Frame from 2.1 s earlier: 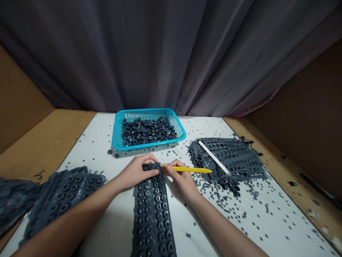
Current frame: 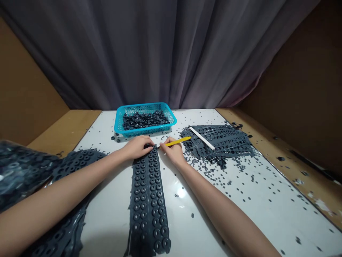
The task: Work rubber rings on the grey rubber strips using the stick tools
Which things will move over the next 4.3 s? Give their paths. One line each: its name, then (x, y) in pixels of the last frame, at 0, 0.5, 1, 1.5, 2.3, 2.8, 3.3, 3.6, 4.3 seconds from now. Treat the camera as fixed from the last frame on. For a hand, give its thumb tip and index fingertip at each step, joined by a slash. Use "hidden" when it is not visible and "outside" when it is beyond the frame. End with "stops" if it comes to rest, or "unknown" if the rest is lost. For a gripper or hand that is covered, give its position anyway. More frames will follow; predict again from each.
left hand: (152, 147)/(155, 147) (152, 149)/(155, 148) (154, 147)/(154, 151) (150, 137)/(150, 137) (142, 140)/(148, 141) (153, 151)/(156, 152) (148, 139)/(149, 140) (156, 150)/(157, 151) (150, 142)/(152, 144)
right hand: (161, 143)/(165, 146) (162, 146)/(165, 148) (163, 145)/(166, 147) (161, 145)/(164, 148) (164, 144)/(169, 148) (164, 147)/(168, 149) (164, 146)/(169, 149) (165, 148)/(170, 150) (164, 150)/(169, 151)

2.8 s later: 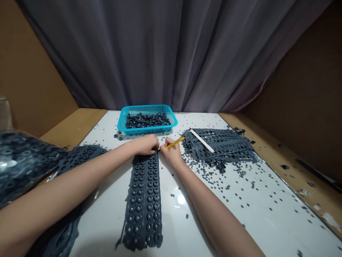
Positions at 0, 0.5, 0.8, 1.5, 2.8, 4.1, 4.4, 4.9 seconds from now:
yellow stick tool: (174, 143) (175, 145) (176, 145) (174, 146) (175, 147) (174, 149) (175, 150) (177, 151)
narrow grey rubber strip with rings: (144, 191) (144, 188) (144, 188) (145, 185) (145, 185) (146, 184) stops
left hand: (153, 151)/(155, 152) (148, 138)/(149, 140) (155, 149)/(156, 151) (150, 141)/(152, 144) (147, 140)/(146, 142) (154, 160)/(154, 161) (152, 157)/(154, 162) (153, 153)/(156, 156)
right hand: (163, 147)/(167, 149) (164, 146)/(168, 149) (164, 148)/(169, 150) (163, 150)/(168, 151) (163, 150)/(168, 152) (163, 154)/(169, 156) stops

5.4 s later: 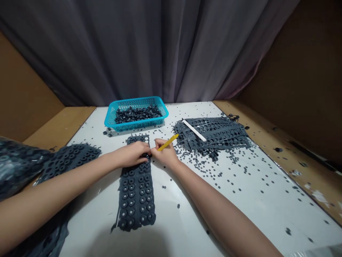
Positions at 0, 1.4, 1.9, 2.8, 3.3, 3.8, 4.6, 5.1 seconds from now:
yellow stick tool: (166, 143) (168, 153) (171, 153) (169, 153) (176, 155) (171, 159) (176, 159) (173, 162)
left hand: (147, 159)/(148, 159) (141, 151)/(142, 154) (148, 163)/(149, 162) (143, 155)/(145, 159) (148, 169)/(152, 169) (150, 172)/(148, 173) (146, 164)/(149, 165) (148, 179)/(152, 178)
right hand: (154, 150)/(160, 151) (157, 156)/(161, 158) (158, 158)/(163, 160) (157, 160)/(163, 160) (160, 160)/(166, 163) (158, 164)/(164, 167) (160, 164)/(167, 166) (158, 169)/(166, 170)

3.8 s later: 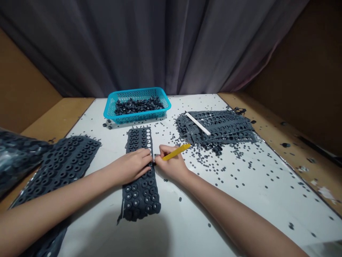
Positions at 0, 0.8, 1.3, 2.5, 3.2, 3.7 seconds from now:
left hand: (151, 165)/(149, 166) (147, 157)/(150, 158) (150, 172)/(153, 171) (146, 161)/(149, 160) (151, 178)/(153, 179) (144, 154)/(144, 156)
right hand: (159, 158)/(165, 160) (162, 158)/(169, 160) (160, 162)/(168, 164) (162, 159)/(169, 161) (160, 168)/(167, 169) (161, 167)/(167, 168)

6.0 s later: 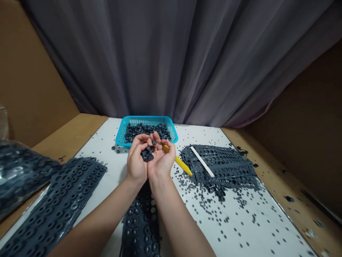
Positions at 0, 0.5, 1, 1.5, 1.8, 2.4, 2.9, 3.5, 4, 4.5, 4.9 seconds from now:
yellow stick tool: (178, 159) (178, 159) (179, 160) (173, 155) (170, 152) (184, 150) (199, 148) (180, 207) (189, 244) (188, 241) (190, 244)
handful of grey rubber rings: (148, 153) (149, 150) (148, 149) (147, 150) (152, 154) (159, 140) hidden hidden hidden hidden hidden
left hand: (148, 144)/(148, 139) (141, 139)/(147, 134) (134, 136)/(143, 126) (136, 140)/(144, 131) (152, 146)/(154, 142) (155, 127)/(159, 132) (113, 116)/(129, 122) outside (149, 243)/(152, 237) (151, 234)/(150, 242) (148, 224)/(149, 228)

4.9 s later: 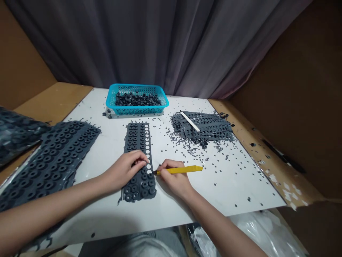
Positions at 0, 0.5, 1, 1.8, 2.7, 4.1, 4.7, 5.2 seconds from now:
yellow stick tool: (179, 170) (179, 174) (178, 176) (179, 176) (179, 178) (181, 177) (181, 178) (180, 182)
left hand: (145, 161)/(146, 165) (148, 180)/(151, 178) (147, 174)/(148, 181) (148, 179)/(148, 184) (146, 171)/(147, 176) (137, 156)/(144, 165) (134, 158)/(144, 159) (146, 180)/(147, 179)
right hand: (163, 171)/(160, 175) (163, 174)/(162, 182) (163, 176)/(164, 183) (162, 176)/(162, 183) (162, 176)/(163, 184) (163, 177)/(160, 183) (163, 179)/(161, 185) (162, 182)/(164, 190)

